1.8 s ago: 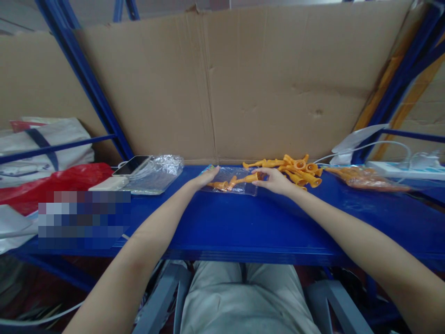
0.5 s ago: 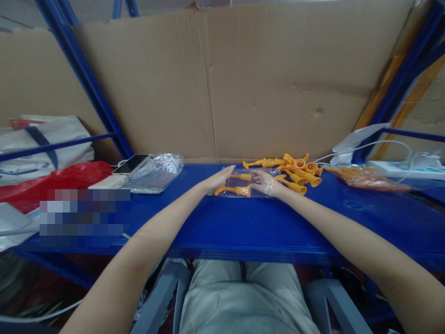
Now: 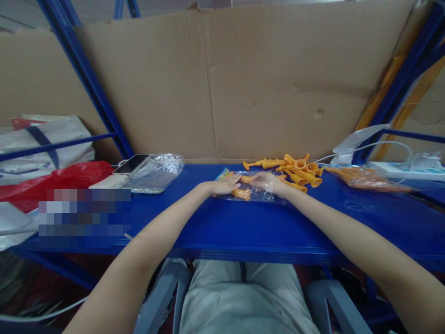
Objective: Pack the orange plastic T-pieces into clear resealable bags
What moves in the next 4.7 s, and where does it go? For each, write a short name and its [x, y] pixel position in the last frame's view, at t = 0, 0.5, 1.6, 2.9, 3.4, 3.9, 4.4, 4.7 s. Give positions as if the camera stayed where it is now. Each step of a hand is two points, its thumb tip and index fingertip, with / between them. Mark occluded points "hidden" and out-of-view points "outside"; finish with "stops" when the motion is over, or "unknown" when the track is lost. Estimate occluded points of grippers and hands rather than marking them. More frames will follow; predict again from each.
clear resealable bag with printed header: [245, 186] [240, 187] [219, 177] [231, 182] [232, 188] stops
orange plastic T-piece: [235, 193] [228, 191] [206, 184] [215, 187] [215, 192] [217, 191] stops
orange plastic T-piece: [240, 178] [235, 177] [213, 172] [224, 174] [227, 179] stops
orange plastic T-piece: [293, 186] [293, 186] [272, 189] [259, 181] [254, 177] [253, 176] [251, 175] [249, 175]
left hand: [242, 185]/[242, 176] [236, 183]/[236, 174] [212, 177]/[211, 169] [222, 181]/[220, 171] [227, 177]/[226, 180] [227, 175]/[226, 180] [224, 169]/[221, 164] [224, 169]/[223, 165]
right hand: [249, 183]/[251, 183] [248, 184]/[245, 183] [275, 185]/[269, 185] [262, 180]/[266, 181] [259, 178]/[263, 180] [257, 178]/[259, 180] stops

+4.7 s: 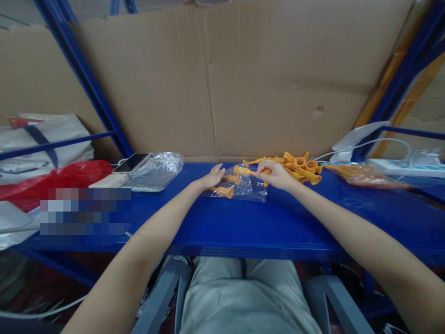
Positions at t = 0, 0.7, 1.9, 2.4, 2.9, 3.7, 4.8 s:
clear resealable bag with printed header: [234, 186] [236, 187] [231, 182] [231, 184] [227, 184] [225, 183] [223, 184]
orange plastic T-piece: [219, 190] [223, 192] [219, 188] [218, 189] [213, 188] [213, 189] [209, 189]
orange plastic T-piece: [228, 178] [232, 179] [226, 176] [226, 178] [217, 174] [221, 177] [218, 177]
orange plastic T-piece: [249, 173] [253, 179] [240, 175] [241, 176] [247, 177] [238, 176] [234, 176]
left hand: [224, 168]/[223, 164] [229, 170]/[225, 166] [221, 168]/[219, 165] [222, 171]/[221, 168] [252, 175]/[248, 168] [259, 189]/[257, 177] [254, 171]/[253, 168]
right hand: [254, 173]/[259, 176] [254, 180]/[259, 175] [253, 183]/[252, 185] [254, 180]/[252, 183] [261, 181]/[257, 183] stops

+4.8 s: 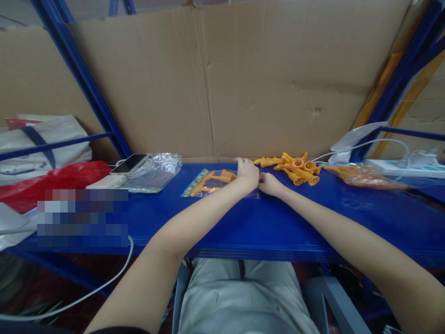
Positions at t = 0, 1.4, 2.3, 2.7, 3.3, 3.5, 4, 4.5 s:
clear resealable bag with printed header: [221, 185] [224, 182] [232, 186] [233, 185] [235, 181] [236, 179] [236, 178] [227, 176]
orange plastic T-piece: [208, 190] [210, 188] [219, 188] [220, 187] [224, 186] [225, 185] [225, 185] [218, 183]
orange plastic T-piece: [217, 178] [219, 176] [228, 177] [227, 175] [227, 174] [229, 174] [229, 175] hidden
left hand: [252, 172]/[252, 169] [258, 166]/[259, 168] [226, 169]/[224, 169] [218, 168]/[219, 170] [215, 168]/[217, 170] [219, 170]/[222, 171] [230, 174]/[230, 169] [224, 172]/[223, 167]
right hand: [257, 183]/[253, 186] [250, 186]/[244, 183] [249, 185]/[243, 174] [250, 183]/[246, 175] [249, 179]/[247, 169] [246, 177]/[242, 167] [269, 167]/[264, 170] [284, 156]/[284, 149]

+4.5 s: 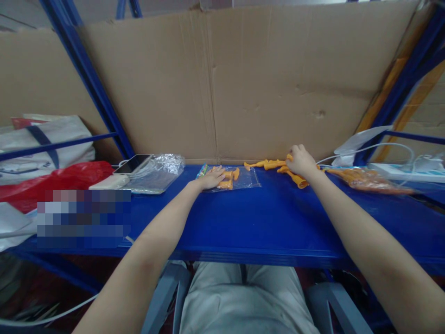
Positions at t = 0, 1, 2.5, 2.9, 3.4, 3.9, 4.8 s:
orange plastic T-piece: hidden [286, 165] [245, 176] [244, 175] [245, 174] [240, 178] [240, 178]
right hand: [288, 159]/[287, 151] [297, 150]/[289, 147] [256, 169]/[259, 167] [253, 168]/[259, 166] [255, 167]/[261, 165] [248, 171]/[253, 170] [248, 176]/[252, 176]

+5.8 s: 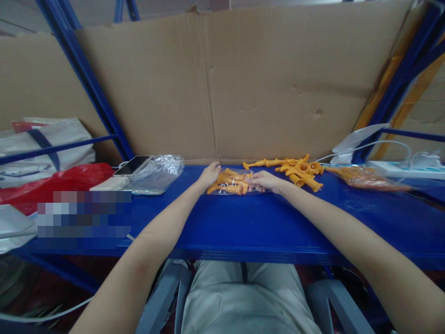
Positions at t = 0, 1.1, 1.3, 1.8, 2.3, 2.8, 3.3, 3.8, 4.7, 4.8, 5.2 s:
clear resealable bag with printed header: [235, 182] [233, 178] [232, 176] [219, 174] stops
orange plastic T-piece: [225, 187] [225, 184] [225, 183] [213, 181] stops
orange plastic T-piece: [234, 174] [234, 174] [232, 173] [221, 171] stops
orange plastic T-piece: [235, 182] [234, 179] [233, 177] [222, 175] stops
left hand: [219, 166]/[220, 163] [223, 175]/[231, 172] [221, 173]/[226, 171] [209, 171]/[211, 169] stops
right hand: [243, 182]/[250, 187] [246, 172]/[246, 173] [249, 169]/[247, 169] [272, 169]/[267, 160] [275, 172]/[273, 168] [289, 156]/[290, 153] [297, 164]/[300, 160] [305, 151]/[304, 147] [253, 171]/[249, 173] [250, 176]/[247, 177] [266, 173]/[260, 172]

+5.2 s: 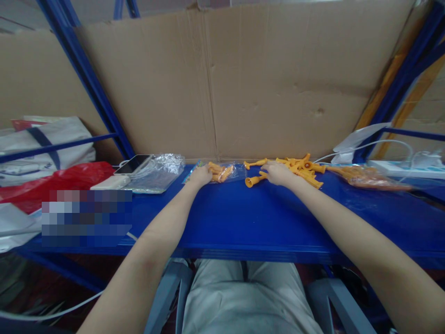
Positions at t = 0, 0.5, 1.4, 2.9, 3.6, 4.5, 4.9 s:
clear resealable bag with printed header: [216, 173] [216, 173] [225, 174] [235, 182] stops
orange plastic T-piece: [212, 178] [213, 178] [218, 180] [224, 188] [222, 187] [217, 187] [218, 188]
orange plastic T-piece: [220, 173] [220, 173] [225, 174] [231, 184] stops
orange plastic T-piece: [259, 179] [262, 169] [248, 174] [244, 179] [240, 180] [235, 180] [236, 179]
left hand: [209, 169]/[210, 168] [210, 169]/[212, 167] [212, 167]/[213, 165] [238, 179]/[239, 178] [241, 173]/[240, 175] [223, 167]/[224, 172] [225, 174]/[219, 172]
right hand: [267, 172]/[261, 171] [274, 169]/[270, 168] [255, 179]/[255, 179] [249, 177]/[250, 177] [247, 179]/[248, 178] [244, 176]/[251, 175] [245, 179]/[251, 186]

